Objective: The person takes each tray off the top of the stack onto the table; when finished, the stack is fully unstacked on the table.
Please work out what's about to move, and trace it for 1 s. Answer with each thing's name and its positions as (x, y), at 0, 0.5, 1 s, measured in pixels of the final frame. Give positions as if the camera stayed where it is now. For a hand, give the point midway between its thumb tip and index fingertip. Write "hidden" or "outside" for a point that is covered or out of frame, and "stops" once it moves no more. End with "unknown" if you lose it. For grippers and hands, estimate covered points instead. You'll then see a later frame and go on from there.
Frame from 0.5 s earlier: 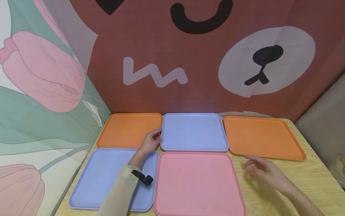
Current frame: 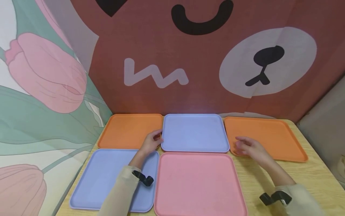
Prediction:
right hand: (238, 141) (232, 141) (230, 140)

